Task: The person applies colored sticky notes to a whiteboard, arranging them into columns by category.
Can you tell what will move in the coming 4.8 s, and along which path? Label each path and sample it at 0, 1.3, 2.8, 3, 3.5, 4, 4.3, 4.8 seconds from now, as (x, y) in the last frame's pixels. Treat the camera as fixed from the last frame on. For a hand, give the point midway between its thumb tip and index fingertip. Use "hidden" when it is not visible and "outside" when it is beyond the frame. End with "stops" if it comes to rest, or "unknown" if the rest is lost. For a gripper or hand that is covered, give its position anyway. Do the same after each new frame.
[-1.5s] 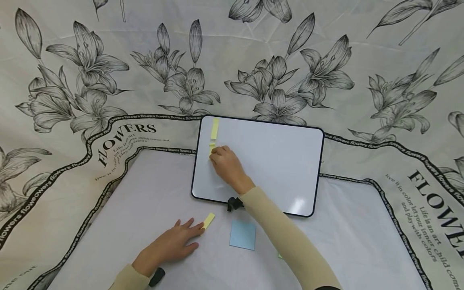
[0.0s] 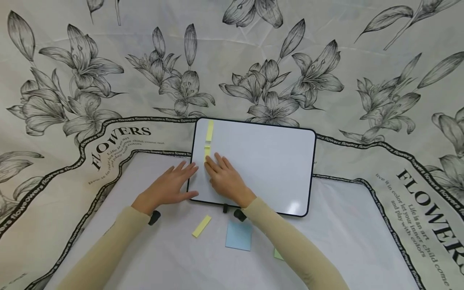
right hand: (215, 170) (216, 174) (216, 174) (216, 175) (218, 179) (220, 199) (220, 208) (220, 216)

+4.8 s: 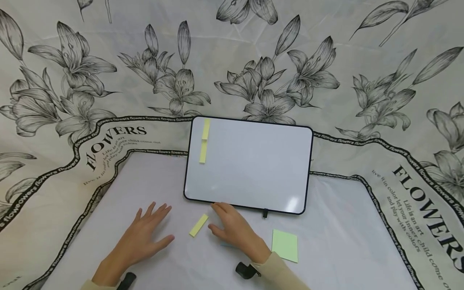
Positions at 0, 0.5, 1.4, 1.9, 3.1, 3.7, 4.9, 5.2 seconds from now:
yellow sticky note strip: (199, 225) (199, 225) (194, 231) (194, 231) (195, 229) (201, 221) (205, 214) (207, 208)
left hand: (180, 221) (176, 226) (178, 231) (179, 231) (195, 240) (206, 238) stops
right hand: (217, 215) (207, 225) (202, 231) (201, 231) (208, 221) (214, 213) (217, 204) (220, 195)

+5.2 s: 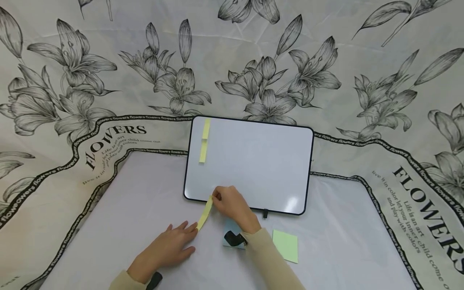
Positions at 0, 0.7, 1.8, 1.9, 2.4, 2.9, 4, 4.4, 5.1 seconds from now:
yellow sticky note strip: (207, 209) (202, 166) (199, 169) (199, 171) (200, 170) (200, 175) stops
right hand: (220, 196) (213, 163) (208, 167) (207, 170) (205, 179) (208, 184) (211, 182) stops

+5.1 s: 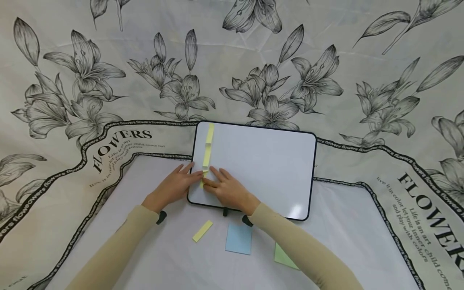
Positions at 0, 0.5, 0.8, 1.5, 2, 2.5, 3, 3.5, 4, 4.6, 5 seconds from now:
left hand: (204, 179) (202, 178) (201, 178) (204, 177) (204, 181) (206, 177) (208, 193) (222, 217) (223, 227) (229, 236) (230, 241)
right hand: (217, 187) (216, 188) (215, 189) (217, 191) (216, 193) (220, 202) (229, 216) (243, 231) (250, 241) stops

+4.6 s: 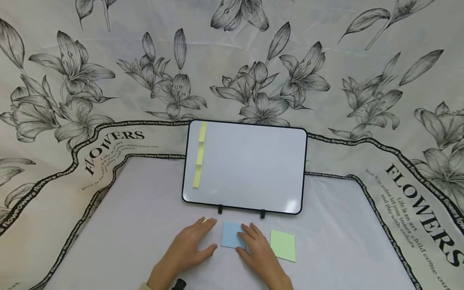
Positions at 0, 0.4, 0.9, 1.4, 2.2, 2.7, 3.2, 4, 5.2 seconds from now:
blue square sticky note: (232, 235) (232, 232) (233, 228) (234, 222) (236, 227) (236, 222) (235, 223) (236, 220) (243, 181)
left hand: (223, 232) (225, 237) (230, 246) (235, 249) (238, 253) stops
right hand: (244, 241) (244, 239) (249, 230) (249, 220) (249, 226) (249, 219) (249, 220) (249, 217) (258, 178)

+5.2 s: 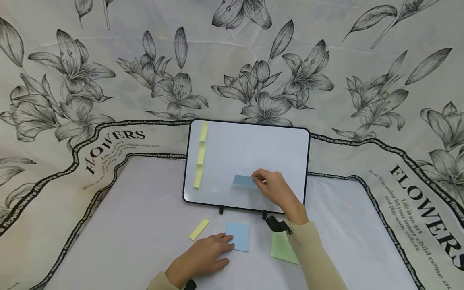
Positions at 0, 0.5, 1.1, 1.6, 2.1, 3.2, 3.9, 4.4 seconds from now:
blue square sticky note: (244, 182) (244, 156) (245, 134) (244, 131) (244, 130) (246, 137) (246, 137) (246, 131)
right hand: (259, 178) (259, 154) (260, 131) (260, 127) (259, 130) (256, 151) (254, 158) (252, 163)

